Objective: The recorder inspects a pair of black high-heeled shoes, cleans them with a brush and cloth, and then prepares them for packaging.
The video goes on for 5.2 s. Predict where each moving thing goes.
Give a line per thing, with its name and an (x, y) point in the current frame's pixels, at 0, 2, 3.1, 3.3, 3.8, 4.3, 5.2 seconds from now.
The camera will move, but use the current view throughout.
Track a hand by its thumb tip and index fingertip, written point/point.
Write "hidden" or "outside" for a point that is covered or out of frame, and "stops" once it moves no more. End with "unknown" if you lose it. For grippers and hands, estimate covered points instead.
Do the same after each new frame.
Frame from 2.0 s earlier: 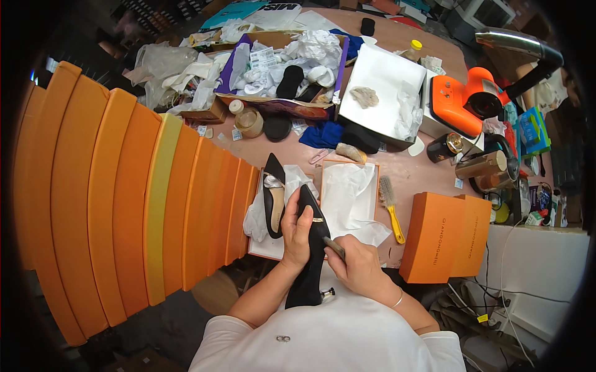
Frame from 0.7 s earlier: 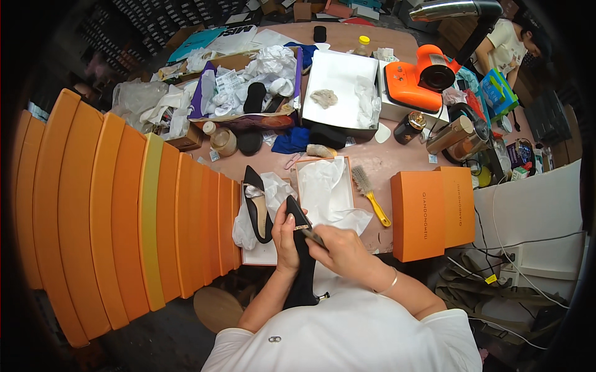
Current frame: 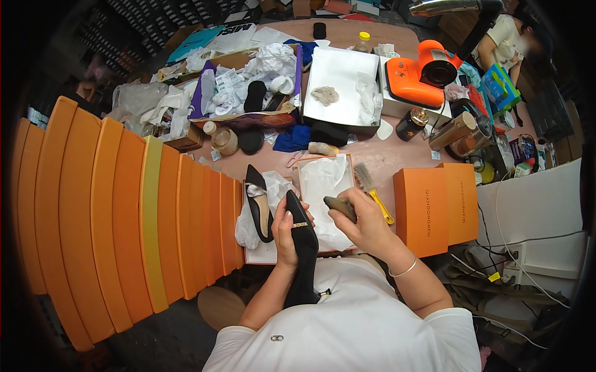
black high-heeled shoe: (304, 246) (326, 275) (320, 279) (327, 275) (322, 271) (322, 234) (327, 213)
gray-brown suede eraser block: (339, 206) (349, 267) (330, 269) (371, 249) (352, 257) (379, 181) (357, 158)
left hand: (286, 214)/(293, 193) (334, 286)/(346, 253) (334, 288)/(345, 261) (333, 284)/(343, 255) (331, 283)/(339, 257) (331, 245)/(330, 220) (341, 229)/(308, 196)
right hand: (329, 213)/(336, 204) (358, 268)/(356, 263) (346, 273)/(347, 265) (365, 260)/(368, 253) (350, 264)/(353, 256) (375, 187)/(379, 180) (365, 204)/(374, 197)

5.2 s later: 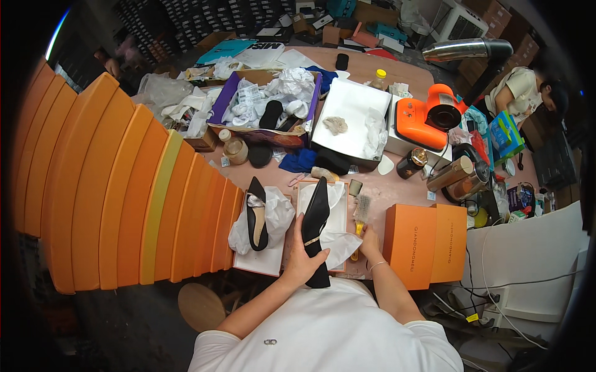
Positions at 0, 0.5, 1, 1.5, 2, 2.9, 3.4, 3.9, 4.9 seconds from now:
black high-heeled shoe: (315, 232) (309, 232) (301, 252) (312, 243) (331, 229) stops
black high-heeled shoe: (256, 215) (256, 215) (256, 215) (256, 215) (254, 216) (266, 240) (267, 234) (273, 232) (299, 237)
yellow-handled brush: (359, 223) (316, 255) (331, 242) (385, 216) (339, 224) (332, 242) (326, 239) (297, 232) (343, 202)
left hand: (326, 250)/(301, 215) (314, 257)/(302, 220) (293, 255)/(300, 232) (304, 234)/(310, 235) (264, 224)/(250, 217) (260, 217)/(258, 213) (266, 237)/(267, 234) (268, 236)/(278, 239) (284, 255)/(280, 230)
right hand: (355, 233)/(366, 228) (344, 247)/(335, 229) (352, 235)/(349, 215) (385, 227)/(390, 213) (347, 238)/(349, 224) (331, 255)/(337, 242) (336, 250)/(338, 236) (327, 242)/(312, 225) (332, 205)/(335, 196)

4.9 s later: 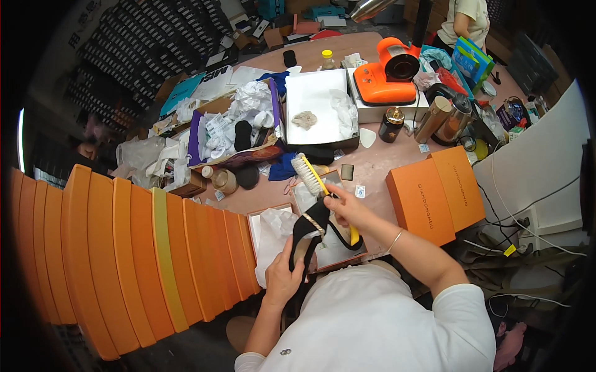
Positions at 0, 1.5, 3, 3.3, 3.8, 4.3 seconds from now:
black high-heeled shoe: (309, 237) (317, 257) (311, 243) (327, 243) (325, 237) (298, 242)
yellow-handled brush: (322, 191) (319, 246) (366, 194) (350, 187) stops
gray-brown suede eraser block: (347, 172) (347, 172) (347, 172) (346, 173) (298, 180) (307, 220)
left hand: (300, 259)/(288, 238) (303, 244)/(310, 231) (286, 236)/(309, 231) (303, 244)/(324, 239) (302, 229)/(316, 214) (286, 207)/(291, 199)
right hand: (327, 196)/(328, 186) (358, 222)/(346, 208) (371, 197)/(373, 182) (349, 174)/(347, 163) (303, 182)/(303, 182) (318, 228)/(323, 211)

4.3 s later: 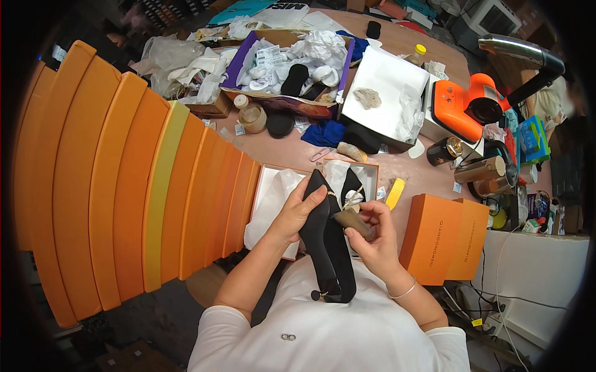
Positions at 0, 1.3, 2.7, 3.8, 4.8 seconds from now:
black high-heeled shoe: (327, 239) (322, 251) (329, 247) (326, 248) (322, 248)
gray-brown suede eraser block: (352, 222) (332, 221) (347, 234) (344, 229) (401, 171)
left hand: (321, 187)/(326, 177) (310, 196)/(319, 185) (321, 192)/(334, 181) (319, 197)/(327, 183) (306, 195)/(315, 185)
right hand: (349, 228)/(361, 212) (325, 229)/(330, 220) (348, 235)/(348, 223) (354, 228)/(354, 226) (397, 176)/(401, 169)

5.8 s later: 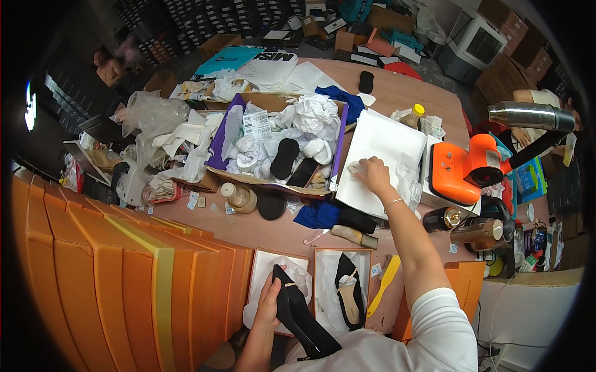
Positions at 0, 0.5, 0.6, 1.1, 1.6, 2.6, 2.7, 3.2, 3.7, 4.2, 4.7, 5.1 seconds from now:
black high-heeled shoe: (298, 316) (309, 329) (301, 339) (322, 337) (297, 340) (280, 324) (281, 321) (280, 322) (279, 325) (278, 333) (312, 344) (307, 349)
small stained white cloth: (358, 169) (355, 169) (353, 169) (344, 304) (304, 322) (249, 209) (249, 211) (253, 214) (265, 177) (282, 247) (312, 344) (311, 358)
clear plastic bottle with white cap: (238, 196) (238, 196) (238, 196) (238, 196) (238, 196) (238, 196) (238, 196) (237, 197) (245, 185) (236, 200) stops
left hand: (278, 278)/(286, 267) (286, 292)/(293, 280) (275, 304)/(280, 291) (301, 300)/(309, 282) (279, 301)/(292, 285) (252, 290)/(262, 279) (253, 289)/(262, 278) (252, 290)/(262, 279) (250, 292)/(262, 280) (250, 300)/(258, 286) (293, 306)/(304, 288) (289, 314)/(300, 296)
right hand: (363, 165)/(365, 162) (364, 168)/(364, 161) (357, 172)/(359, 168) (344, 300)/(345, 297) (308, 324)/(308, 315) (240, 188)/(237, 181) (234, 185)/(231, 180) (236, 197)/(231, 184) (261, 178)/(267, 166) (247, 210)/(247, 205) (316, 345)/(315, 340) (315, 355)/(313, 354)

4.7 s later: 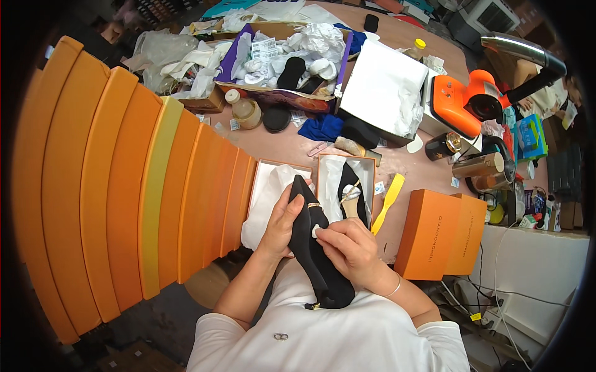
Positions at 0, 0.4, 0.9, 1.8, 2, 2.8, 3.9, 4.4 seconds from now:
black high-heeled shoe: (315, 246) (310, 253) (308, 257) (306, 254) (304, 253) (302, 254) (309, 254) (307, 246)
small stained white cloth: (318, 232) (315, 255) (309, 248) (305, 243) (307, 257) (306, 258) (305, 236) (313, 245)
left hand: (297, 194)/(309, 182) (293, 202)/(304, 190) (285, 204)/(297, 188) (288, 204)/(298, 189) (287, 202)/(297, 187) (284, 203)/(294, 189) (284, 201)/(297, 186) (286, 196)/(299, 183)
right hand: (321, 242)/(320, 230) (319, 258)/(317, 250) (312, 255)/(312, 247) (309, 255)/(309, 247) (311, 260)/(310, 252) (309, 259)/(307, 251) (309, 252)/(308, 245) (320, 239)/(318, 230)

